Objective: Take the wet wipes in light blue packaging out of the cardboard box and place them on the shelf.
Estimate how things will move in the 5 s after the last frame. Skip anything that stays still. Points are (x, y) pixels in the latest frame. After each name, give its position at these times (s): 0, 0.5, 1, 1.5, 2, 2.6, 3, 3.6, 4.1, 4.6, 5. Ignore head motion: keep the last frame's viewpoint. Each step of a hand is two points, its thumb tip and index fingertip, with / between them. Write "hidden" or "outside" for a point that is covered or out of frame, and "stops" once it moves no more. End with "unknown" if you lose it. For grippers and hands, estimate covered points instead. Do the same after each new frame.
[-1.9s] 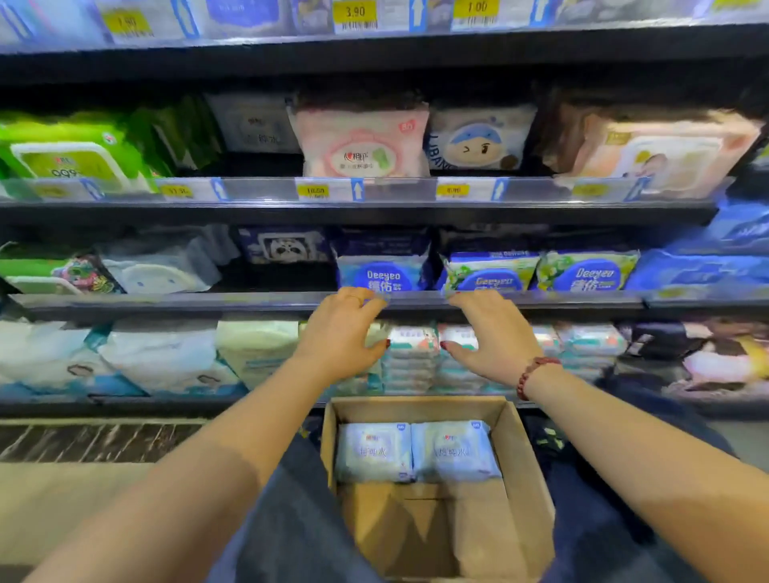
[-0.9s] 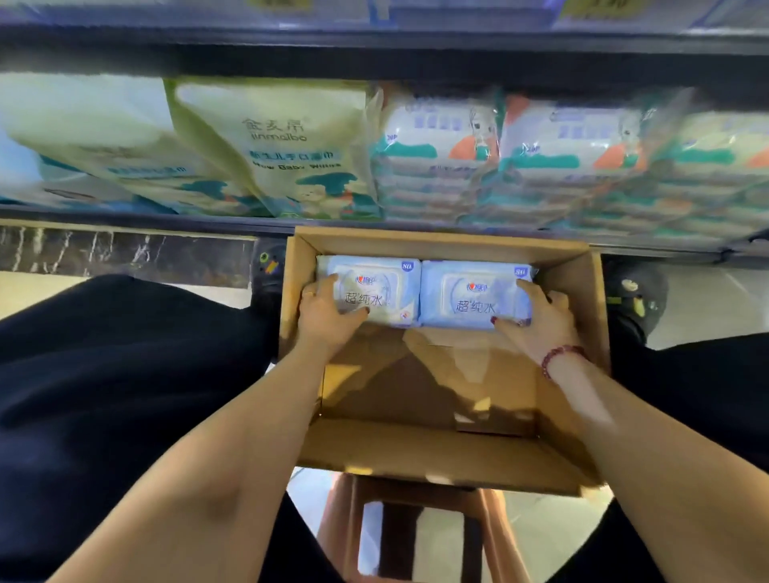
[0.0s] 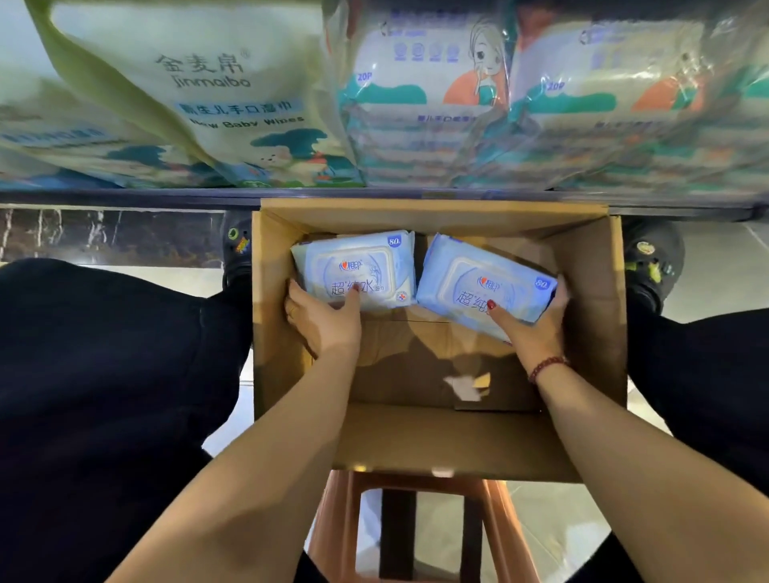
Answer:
light blue wet wipes pack: (356, 272) (362, 276) (370, 276) (374, 266) (369, 277) (263, 297) hidden hidden hidden hidden hidden
light blue wet wipes pack: (485, 287) (491, 287) (502, 284) (498, 279) (496, 280) (584, 309) hidden hidden hidden hidden hidden
left hand: (356, 286)/(294, 282) (371, 271)/(315, 285) (381, 269)/(321, 273) (384, 256)/(321, 251) (382, 278)/(345, 265) (275, 321)/(225, 256) unknown
right hand: (485, 312)/(551, 279) (484, 301)/(550, 279) (500, 276)/(527, 278) (487, 284)/(506, 270) (480, 287)/(502, 270) (568, 318)/(582, 250) unknown

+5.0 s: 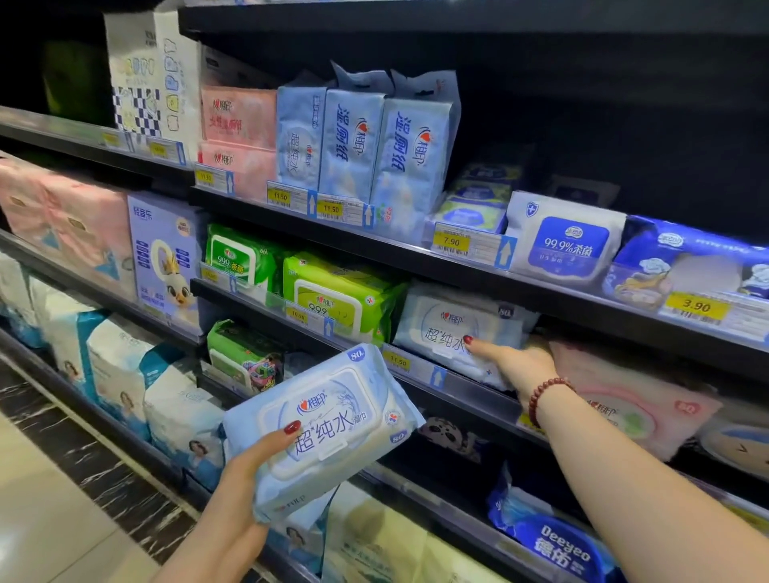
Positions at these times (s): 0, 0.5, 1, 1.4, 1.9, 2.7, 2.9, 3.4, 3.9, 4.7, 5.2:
light blue wet wipes pack: (322, 429) (323, 425) (396, 369) (429, 340) (443, 326) (447, 333) (449, 329) (455, 328) (453, 332) (445, 346) (453, 353)
light blue wet wipes pack: (461, 333) (456, 340) (502, 335) hidden hidden hidden hidden hidden hidden hidden hidden
left hand: (306, 435)/(320, 418) (302, 438)/(317, 414) (388, 376)/(381, 353) (419, 304)/(409, 309) (445, 292)/(424, 294) (432, 330)/(421, 282) (434, 327)/(423, 278) (438, 322)/(423, 268) (433, 329)/(421, 278) (427, 342)/(417, 297) (526, 309)/(524, 249)
right hand: (464, 340)/(491, 350) (477, 356)/(506, 370) (441, 375)/(439, 360) (466, 337)/(472, 363) (476, 323)/(508, 339) (468, 361)/(522, 306) (469, 355)/(518, 310) (471, 353)/(520, 314) (466, 359)/(510, 320) (502, 375)/(513, 330) (642, 352)/(658, 293)

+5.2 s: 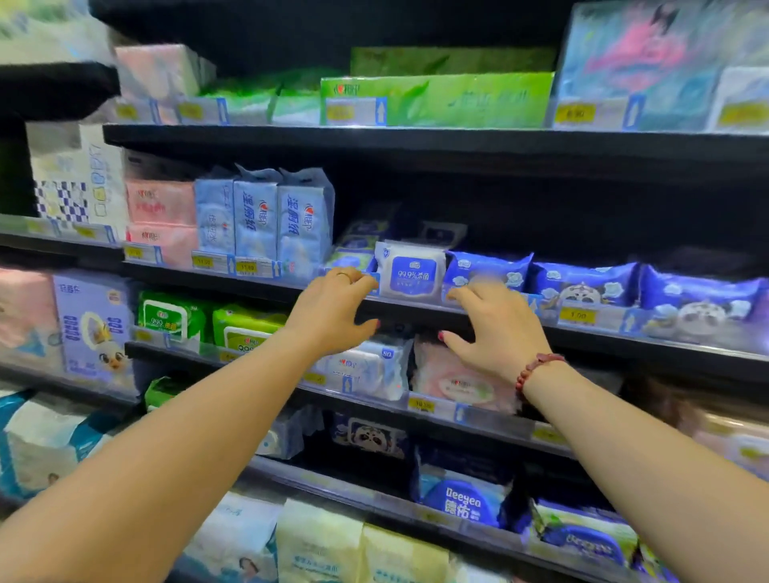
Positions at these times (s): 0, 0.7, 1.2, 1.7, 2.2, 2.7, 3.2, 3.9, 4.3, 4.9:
dark blue panda wipes pack: (487, 274) (487, 274) (484, 277) (489, 277) (493, 276) (499, 277) (504, 274) (495, 277) stops
dark blue panda wipes pack: (699, 307) (699, 307) (699, 307) (699, 307) (699, 307) (699, 307) (699, 307) (699, 307) (706, 294) (731, 300)
left hand: (378, 319)/(375, 281) (461, 271)/(466, 229) (471, 271)/(479, 243) (478, 283)/(472, 244) (482, 285)/(474, 244) (488, 287)/(477, 248) (498, 284)/(496, 242) (563, 291)/(550, 251) (650, 297)/(629, 256) (690, 310)/(676, 253)
right hand: (443, 333)/(450, 297) (506, 272)/(520, 238) (503, 269)/(522, 280) (502, 277)/(516, 252) (508, 278)/(519, 251) (516, 280)/(527, 240) (538, 279)/(549, 232) (604, 298)/(605, 260) (688, 307)/(708, 270) (714, 308)/(725, 270)

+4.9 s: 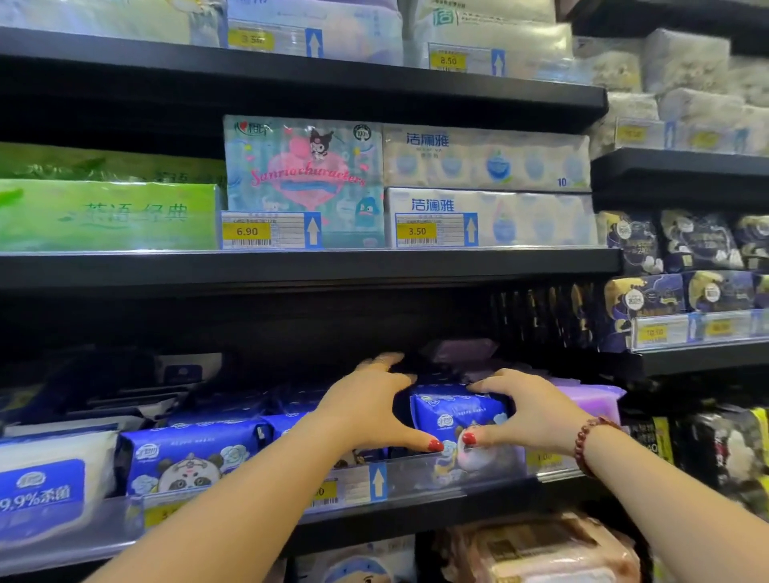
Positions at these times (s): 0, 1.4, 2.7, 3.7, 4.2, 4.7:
dark blue panda wipes pack: (463, 430) (456, 432) (464, 458) hidden hidden hidden
left hand: (437, 442)/(419, 367) (444, 418)/(407, 379) outside/(212, 577) outside outside outside
right hand: (460, 432)/(463, 377) (453, 442)/(455, 377) outside/(359, 512) outside outside outside

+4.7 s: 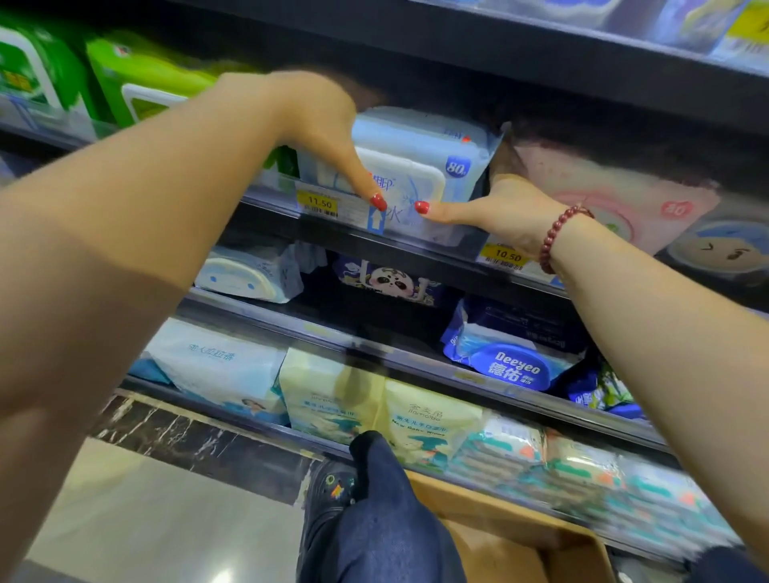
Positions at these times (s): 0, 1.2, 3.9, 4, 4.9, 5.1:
light blue wet wipes pack: (394, 178) (393, 174) (305, 167) stops
pink wet wipes pack: (613, 204) (613, 204) (564, 186) (569, 188) (558, 187) (558, 187)
left hand: (386, 207)/(342, 155) (391, 138)/(365, 122) unknown
right hand: (416, 213)/(434, 195) (419, 190)/(458, 194) (592, 199)/(612, 164) (599, 201)/(624, 167) outside outside

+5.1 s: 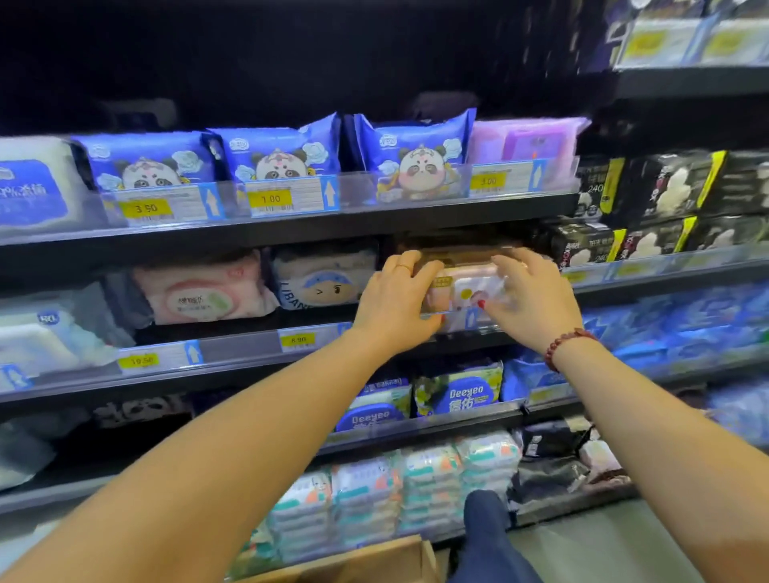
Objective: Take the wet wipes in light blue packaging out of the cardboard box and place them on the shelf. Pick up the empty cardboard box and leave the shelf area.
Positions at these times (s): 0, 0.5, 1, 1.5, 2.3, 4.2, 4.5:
open cardboard box: (354, 567) (354, 567) (354, 567) (354, 567) (354, 567) outside outside
left hand: (441, 312)/(437, 260) (450, 286)/(451, 260) (465, 298)/(442, 296) (467, 295)/(434, 275) (440, 284)/(443, 265) unknown
right hand: (481, 300)/(495, 263) (485, 291)/(499, 269) (487, 293)/(498, 266) (488, 292)/(498, 261) (469, 292)/(484, 266) outside outside

